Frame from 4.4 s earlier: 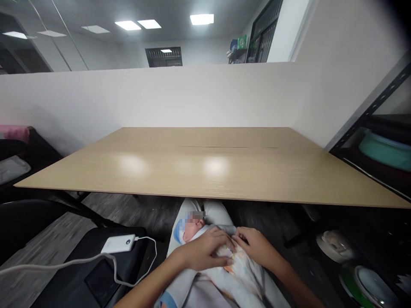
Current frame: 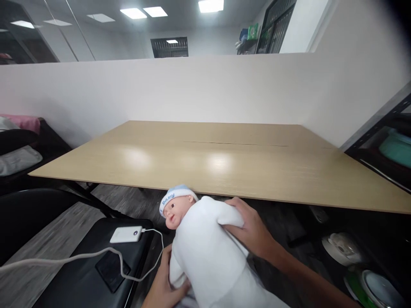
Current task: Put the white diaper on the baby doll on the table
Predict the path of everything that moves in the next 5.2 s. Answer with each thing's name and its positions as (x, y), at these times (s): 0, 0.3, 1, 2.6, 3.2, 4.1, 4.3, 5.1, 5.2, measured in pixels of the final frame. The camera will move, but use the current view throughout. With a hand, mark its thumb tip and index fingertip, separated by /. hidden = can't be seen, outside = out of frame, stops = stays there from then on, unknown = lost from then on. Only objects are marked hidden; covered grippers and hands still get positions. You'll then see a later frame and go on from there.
baby doll in white outfit: (211, 255) (229, 232) (230, 194) (218, 139) stops
white diaper: (223, 208) (223, 208) (223, 208) (223, 208) (223, 208) (227, 228) (232, 236) (222, 214) (222, 216)
left hand: (187, 271)/(177, 246) (193, 232)/(194, 212) (199, 187)/(193, 179) (196, 140)/(194, 135) (195, 141)/(194, 137) unknown
right hand: (223, 222)/(223, 210) (254, 201)/(255, 195) (258, 185)/(260, 182) unknown

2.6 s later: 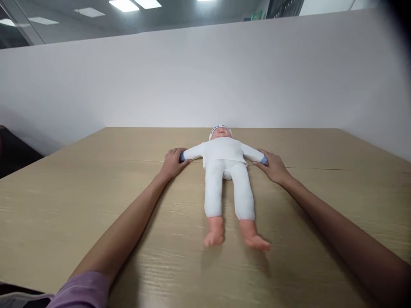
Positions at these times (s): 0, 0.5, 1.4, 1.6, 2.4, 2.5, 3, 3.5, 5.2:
baby doll in white outfit: (224, 158) (225, 162) (225, 162) (225, 162) (225, 162) (225, 162) (225, 162) (225, 162) (228, 143)
left hand: (190, 160)/(186, 152) (184, 176)/(183, 166) unknown

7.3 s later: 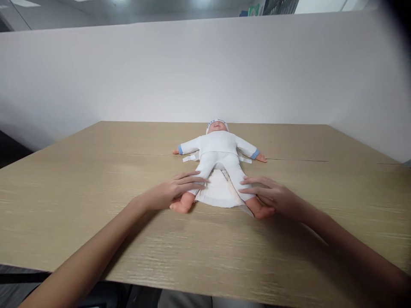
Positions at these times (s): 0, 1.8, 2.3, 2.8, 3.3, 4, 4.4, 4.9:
white diaper: (219, 187) (221, 161) (223, 171) (225, 178) (224, 178) (223, 175) (223, 171) (218, 176)
left hand: (182, 200)/(207, 189) (211, 143)/(210, 149) (200, 143)/(202, 146) (247, 161)/(241, 157) (243, 164)/(242, 160) (238, 168)/(241, 149) (198, 174)/(209, 162) (192, 172)/(188, 171)
right hand: (258, 194)/(243, 194) (233, 146)/(232, 153) (256, 166)/(257, 167) (253, 173)/(260, 174) (255, 172)/(264, 181) (236, 159)/(233, 157) (239, 173)/(231, 156) (206, 157)/(214, 158)

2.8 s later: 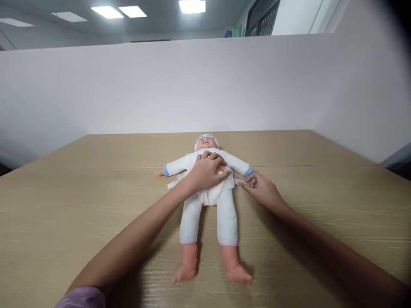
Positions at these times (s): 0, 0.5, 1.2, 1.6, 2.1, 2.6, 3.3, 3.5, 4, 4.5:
white diaper: (211, 190) (210, 190) (207, 188) (206, 183) (203, 188) (204, 188) (204, 188) (206, 187) (199, 185) (209, 185)
left hand: (232, 171)/(226, 167) (228, 174)/(228, 170) (223, 179)/(225, 159) (183, 188)/(194, 174) (179, 185)/(175, 184) (173, 170)/(168, 179) (191, 168)/(188, 166) (195, 177)/(188, 168) (196, 202)/(197, 201) (207, 204)/(199, 205)
right hand: (241, 182)/(248, 182) (241, 181)/(251, 190) (219, 170)/(217, 168) (223, 184)/(215, 167) (190, 170)/(198, 170) (191, 173)/(200, 171) (194, 165)/(201, 173) (198, 166)/(207, 169) (203, 196)/(211, 194) (218, 207)/(223, 208)

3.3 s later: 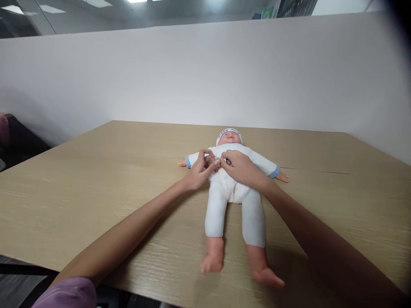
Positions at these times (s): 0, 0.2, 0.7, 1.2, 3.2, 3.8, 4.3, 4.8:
baby doll in white outfit: (232, 167) (232, 167) (232, 167) (232, 167) (232, 167) (234, 167) (250, 196) outside
white diaper: (232, 183) (234, 183) (234, 180) (236, 181) (237, 184) (235, 181) (258, 219) hidden
left hand: (220, 161)/(215, 159) (222, 171)/(213, 161) (231, 197)/(229, 196) (233, 200)/(223, 199) (228, 186)/(224, 189) (207, 171)/(202, 160) (212, 195)/(198, 186) unknown
right hand: (221, 159)/(228, 167) (224, 160)/(235, 164) (239, 192)/(247, 191) (243, 204)/(248, 206) (251, 196)/(252, 196) (273, 176)/(275, 168) (275, 186)/(273, 182) outside

